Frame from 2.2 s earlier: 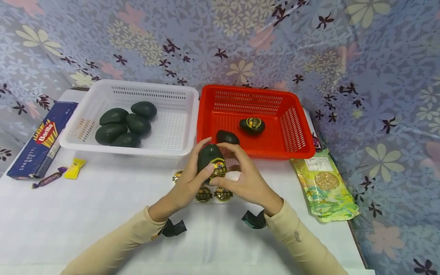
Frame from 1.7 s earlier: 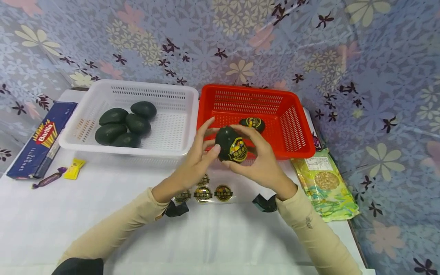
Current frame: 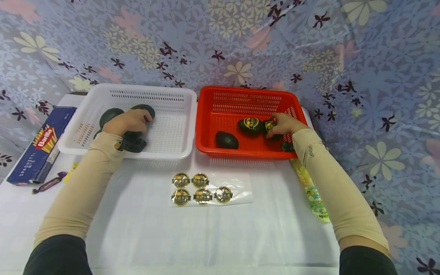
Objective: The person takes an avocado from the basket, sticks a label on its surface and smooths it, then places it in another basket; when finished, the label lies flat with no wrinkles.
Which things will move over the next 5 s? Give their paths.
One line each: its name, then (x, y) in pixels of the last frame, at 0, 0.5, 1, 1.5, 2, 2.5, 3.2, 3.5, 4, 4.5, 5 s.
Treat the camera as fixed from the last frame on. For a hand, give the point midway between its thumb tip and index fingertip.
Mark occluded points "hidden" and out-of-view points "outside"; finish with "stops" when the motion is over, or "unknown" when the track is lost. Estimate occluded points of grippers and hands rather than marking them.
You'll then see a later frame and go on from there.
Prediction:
dark green avocado: (137, 128) (140, 128) (142, 128) (142, 129) (154, 121) (156, 144) (178, 191) (187, 192) (193, 196) stops
left hand: (155, 125) (152, 128) (155, 129) (155, 130) (167, 120) (170, 143) (190, 194) (197, 196) (201, 200) stops
right hand: (272, 129) (272, 128) (275, 125) (275, 125) (265, 130) (241, 161) (228, 196) (226, 193) (225, 193) (224, 190) (224, 188)

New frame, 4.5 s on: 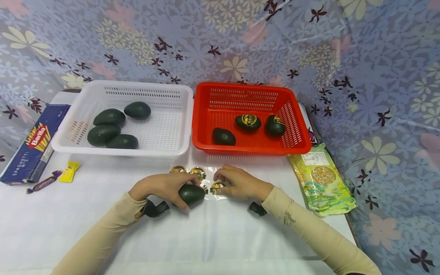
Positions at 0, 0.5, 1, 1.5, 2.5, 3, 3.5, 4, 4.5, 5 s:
dark green avocado: (191, 194) (191, 194) (190, 194) (193, 182) (205, 165) (203, 164) (202, 163) (199, 157) (204, 167) (205, 174)
round gold and black label: (217, 188) (217, 186) (219, 181) (225, 178) (210, 161) (209, 163) (209, 163) (201, 157) (207, 173) (208, 179)
left hand: (199, 199) (199, 198) (199, 198) (205, 184) (217, 164) (216, 162) (211, 152) (206, 146) (217, 156) (217, 160)
right hand: (221, 187) (221, 185) (224, 180) (230, 174) (222, 166) (219, 172) (216, 171) (220, 171) (223, 173) (224, 180)

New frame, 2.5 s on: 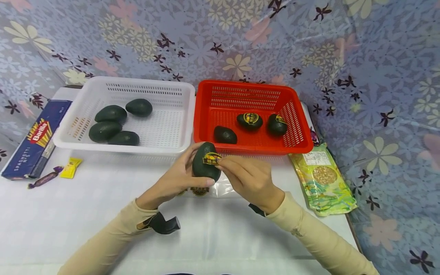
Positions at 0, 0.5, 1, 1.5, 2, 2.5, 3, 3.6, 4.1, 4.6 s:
dark green avocado: (206, 163) (205, 162) (204, 161) (200, 155) (206, 165) (206, 172) (211, 154) (233, 120) (263, 114) (260, 130)
round gold and black label: (212, 159) (210, 161) (210, 161) (203, 155) (208, 171) (210, 177) (216, 158) (239, 124) (264, 114) (261, 129)
left hand: (219, 163) (217, 161) (213, 151) (207, 144) (219, 155) (219, 159) (218, 139) (234, 104) (178, 78) (158, 104)
right hand: (224, 164) (221, 170) (217, 169) (221, 170) (225, 171) (225, 178) (221, 160) (237, 121) (263, 115) (265, 132)

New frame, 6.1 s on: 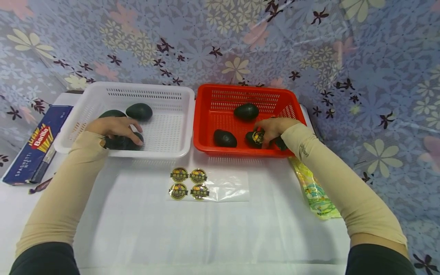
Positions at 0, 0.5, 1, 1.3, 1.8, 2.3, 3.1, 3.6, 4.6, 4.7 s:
dark green avocado: (132, 141) (139, 138) (142, 138) (142, 137) (143, 140) (140, 132) (145, 131) (154, 148) (177, 186) (176, 185)
round gold and black label: (258, 137) (259, 137) (259, 136) (260, 137) (260, 137) (262, 129) (264, 128) stops
left hand: (149, 138) (156, 128) (156, 130) (156, 127) (158, 132) (153, 121) (157, 126) (169, 146) (189, 188) (187, 186)
right hand: (262, 139) (260, 140) (260, 140) (260, 139) (262, 136) (263, 132) (245, 149) (226, 178) (206, 178) (206, 178)

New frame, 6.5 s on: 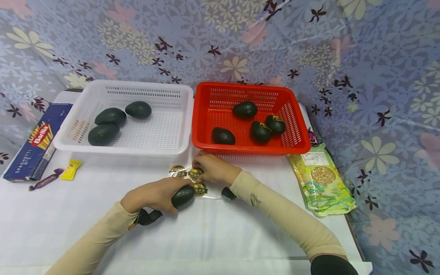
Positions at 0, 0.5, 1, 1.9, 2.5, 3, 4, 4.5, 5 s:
dark green avocado: (182, 196) (184, 198) (183, 200) (182, 192) (179, 163) (186, 162) (192, 162) stops
round gold and black label: (195, 173) (196, 175) (197, 174) (202, 173) (209, 159) (205, 153) (199, 161) stops
left hand: (190, 200) (192, 201) (191, 203) (193, 195) (196, 162) (203, 162) (208, 160) stops
right hand: (201, 175) (203, 176) (203, 176) (206, 175) (217, 154) (217, 150) (211, 157) (211, 159) (211, 161)

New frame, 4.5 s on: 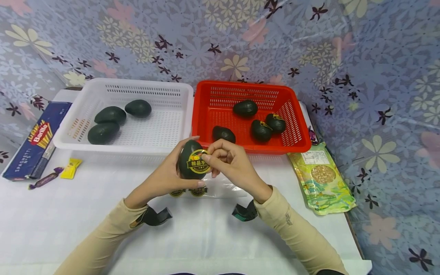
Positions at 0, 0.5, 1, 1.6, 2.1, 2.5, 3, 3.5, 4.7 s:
dark green avocado: (192, 161) (192, 162) (192, 166) (195, 175) (195, 179) (193, 177) (209, 151) (222, 127) (241, 114)
round gold and black label: (199, 162) (199, 163) (198, 169) (197, 178) (197, 183) (193, 179) (213, 149) (225, 127) (239, 113)
left hand: (208, 160) (208, 160) (209, 163) (208, 158) (209, 162) (207, 157) (212, 131) (212, 112) (153, 104)
right hand: (211, 158) (211, 160) (210, 162) (213, 170) (216, 179) (215, 178) (203, 154) (218, 125) (241, 118)

